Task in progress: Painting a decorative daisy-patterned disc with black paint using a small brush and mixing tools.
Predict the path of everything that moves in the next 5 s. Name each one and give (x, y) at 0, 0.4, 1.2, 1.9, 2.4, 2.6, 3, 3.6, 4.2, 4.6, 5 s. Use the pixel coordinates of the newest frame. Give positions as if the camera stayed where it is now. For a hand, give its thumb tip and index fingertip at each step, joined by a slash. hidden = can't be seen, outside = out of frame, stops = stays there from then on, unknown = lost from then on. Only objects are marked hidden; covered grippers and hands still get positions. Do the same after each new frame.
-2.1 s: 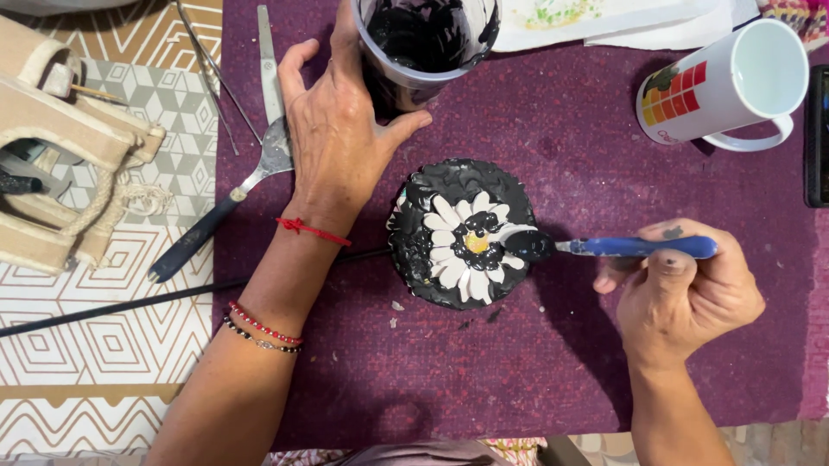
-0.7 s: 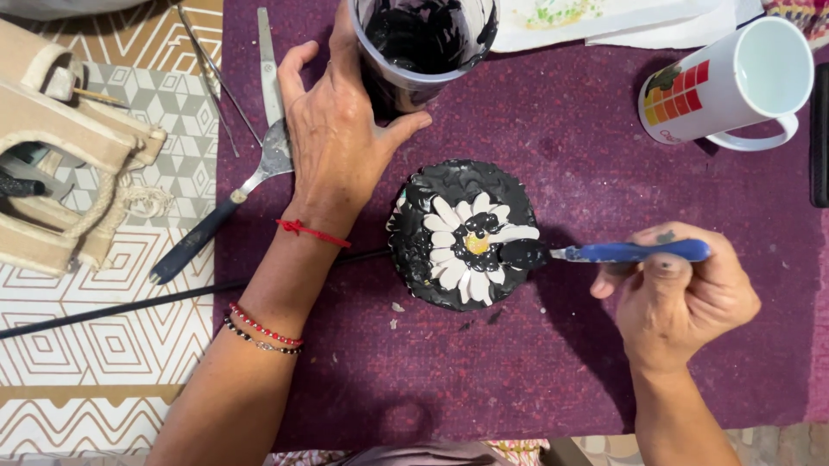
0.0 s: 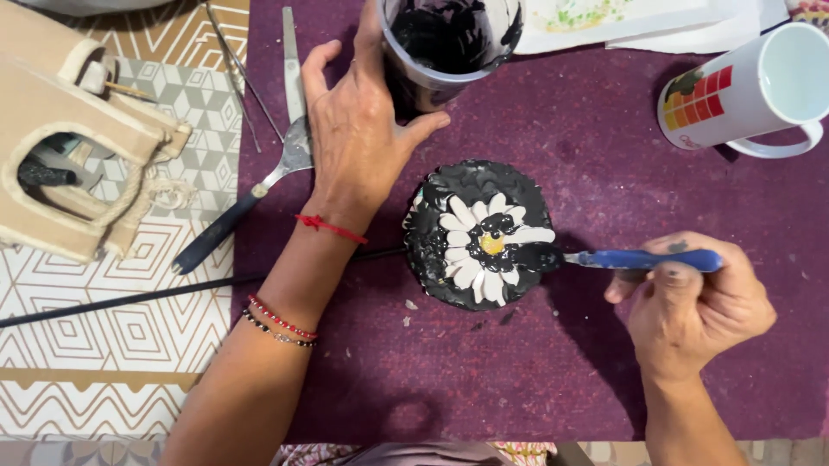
blue-handled spoon: (618, 259) (614, 264) (571, 272) (602, 283) (583, 281) (585, 281) (575, 278) (562, 282) (570, 284) (570, 287) (558, 284)
right hand: (676, 255)/(660, 252) (680, 266)/(657, 262) (629, 275)/(623, 271) (671, 300)/(654, 286) (643, 285)/(627, 284) (642, 289)/(628, 282) (630, 285)/(622, 282) (617, 291)/(611, 284) (625, 293)/(618, 283) (636, 308)/(625, 288) (614, 308)/(613, 292)

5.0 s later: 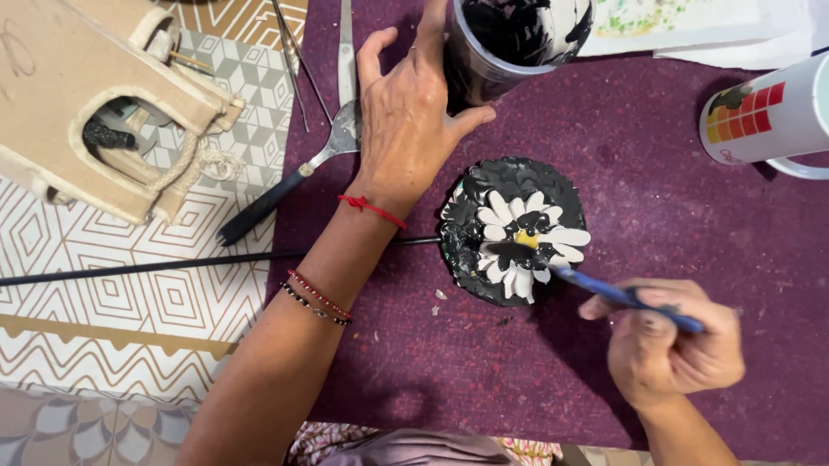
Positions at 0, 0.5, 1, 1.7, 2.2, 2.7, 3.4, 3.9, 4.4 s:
clear plastic cup of black paint: (513, 43) (514, 36) (535, 82) (548, 95) (552, 67) (548, 49) (491, 24) (485, 35) (488, 42)
blue-handled spoon: (593, 285) (584, 295) (625, 122) (542, 116) (617, 145) (648, 152) (497, 360) (495, 336) (500, 339)
left hand: (496, 118)/outside (500, 118)/outside (520, 83)/outside (510, 76)/outside (532, 107)/outside (523, 108)/outside (486, 104)/outside stops
right hand: (651, 313)/(649, 297) (652, 334)/(640, 309) (668, 170)/(678, 130) (571, 131)/(565, 109) (696, 181)/(688, 163) (700, 210)/(717, 193) (533, 436)/(538, 415) (507, 388)/(524, 376) (524, 398)/(533, 380)

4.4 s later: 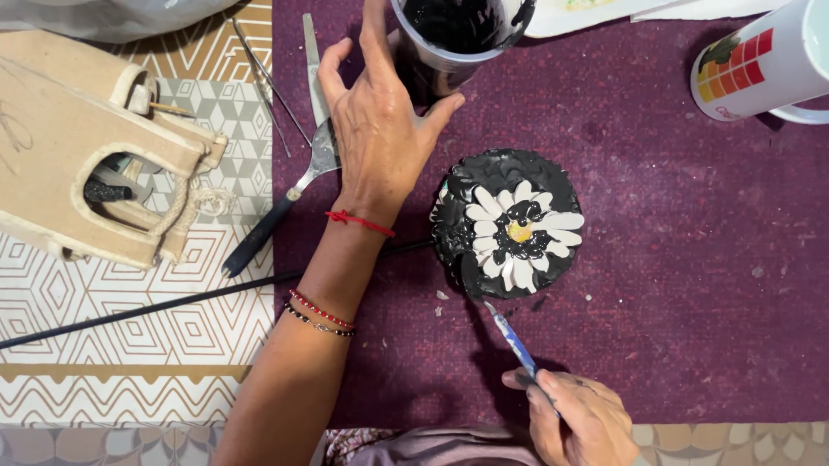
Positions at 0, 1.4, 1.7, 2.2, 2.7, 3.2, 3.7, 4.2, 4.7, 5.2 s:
blue-handled spoon: (508, 334) (505, 343) (494, 337) (494, 333) (496, 352) (508, 348) (518, 347) (520, 351) (520, 353) (502, 343)
left hand: (465, 101)/outside (462, 100)/(377, 5) (463, 98)/(377, 7) (464, 98)/outside (464, 99)/(380, 9) (467, 100)/(379, 15) (464, 98)/(379, 10) (464, 99)/(380, 6) (464, 101)/outside (464, 101)/outside
right hand: (537, 389)/(543, 371) (525, 396)/(536, 389) (511, 387)/(525, 378) (514, 385)/(525, 376) (522, 406)/(530, 402) (545, 402)/(546, 388) (556, 398)/(553, 380) (559, 404)/(562, 394) (556, 405)/(561, 395) (531, 394)/(535, 384)

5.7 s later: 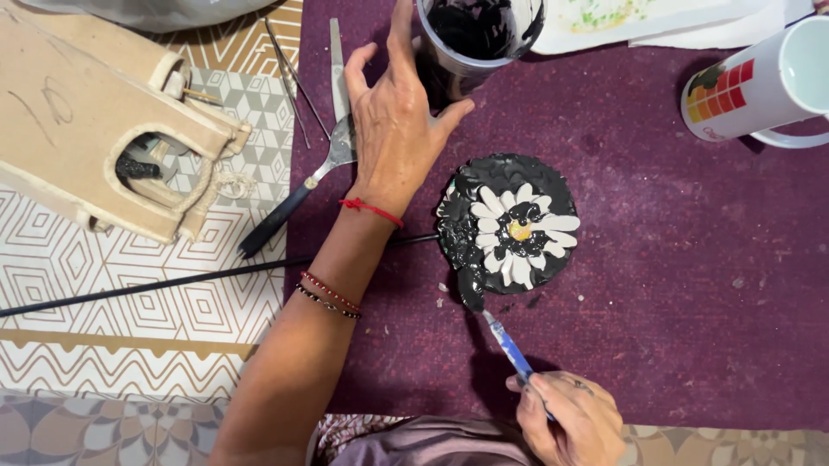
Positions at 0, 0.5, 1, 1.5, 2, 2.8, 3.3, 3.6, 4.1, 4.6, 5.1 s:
clear plastic cup of black paint: (474, 43) (480, 19) (462, 10) (468, 11) (460, 6) (462, 4) (464, 5) (466, 4) (466, 4) (467, 3) (455, 8)
blue-handled spoon: (501, 338) (580, 238) (550, 166) (537, 155) (523, 156) (519, 161) (522, 154) (523, 150) (524, 150) (525, 148) (571, 118)
left hand: (472, 107)/(405, 4) (475, 104)/(402, 1) (463, 90)/outside (465, 93)/outside stops
right hand: (529, 388)/(534, 378) (663, 247)/(657, 236) (611, 152)/(603, 149) (576, 122)/(571, 123) (564, 128)/(555, 129) (561, 131)/(554, 133) (566, 127)/(560, 124) (565, 124)/(560, 124) (564, 124)/(558, 123) (562, 125)/(556, 125) (622, 90)/(617, 91)

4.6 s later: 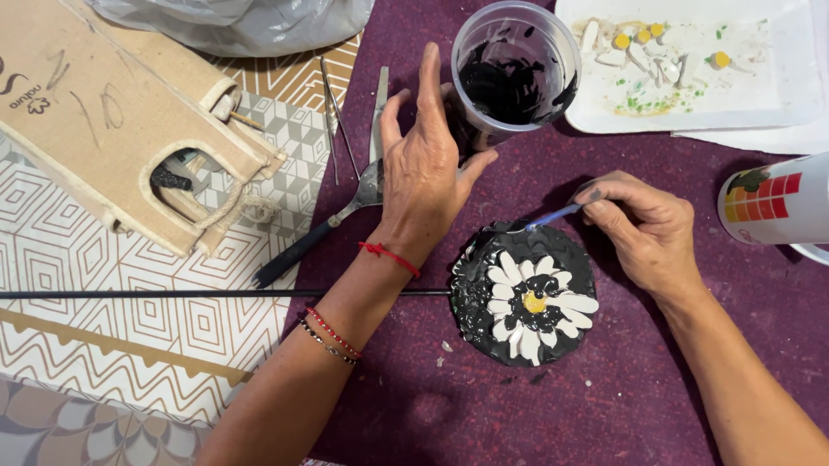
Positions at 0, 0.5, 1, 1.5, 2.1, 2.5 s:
clear plastic cup of black paint: (510, 74) (498, 78) (483, 82) (477, 80) (479, 81) (501, 88)
blue-handled spoon: (547, 217) (599, 198) (621, 201) (643, 207) (651, 217) (750, 136)
right hand: (588, 203)/(582, 201) (654, 180)/(649, 179) (689, 180)/(680, 173) (706, 182)/(721, 181) (710, 187)/(736, 185) outside

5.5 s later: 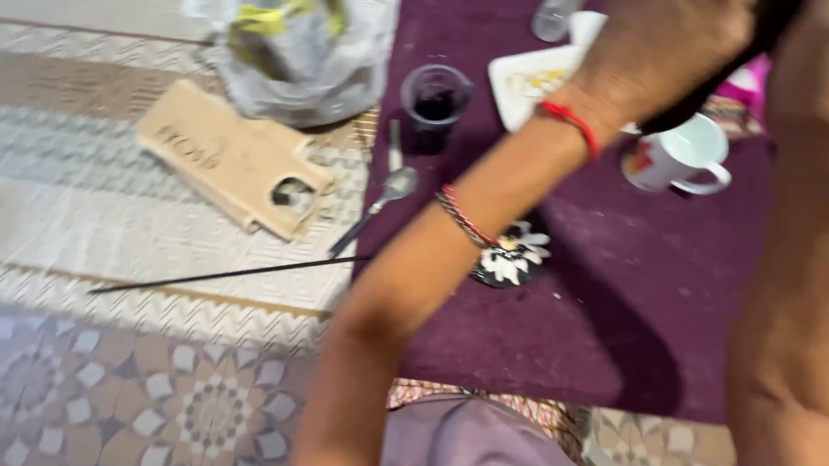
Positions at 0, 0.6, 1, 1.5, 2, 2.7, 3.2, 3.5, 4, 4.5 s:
flat metal knife: (395, 148) (395, 148) (395, 148) (395, 148) (395, 148) (396, 157) (454, 218) (549, 268) (589, 308) (523, 312)
black cloth rag: (725, 71) (632, 42) outside (640, 80) (579, 147) (599, 160) (600, 168) stops
right hand: (792, 33)/(781, 51) outside (689, 32)/outside (667, 91)/(658, 85) (574, 180)/(564, 156) (620, 178)/(618, 175) (576, 282)/(580, 292) (567, 319)/(559, 309) (580, 304)/(596, 312) (521, 324)/(520, 315)

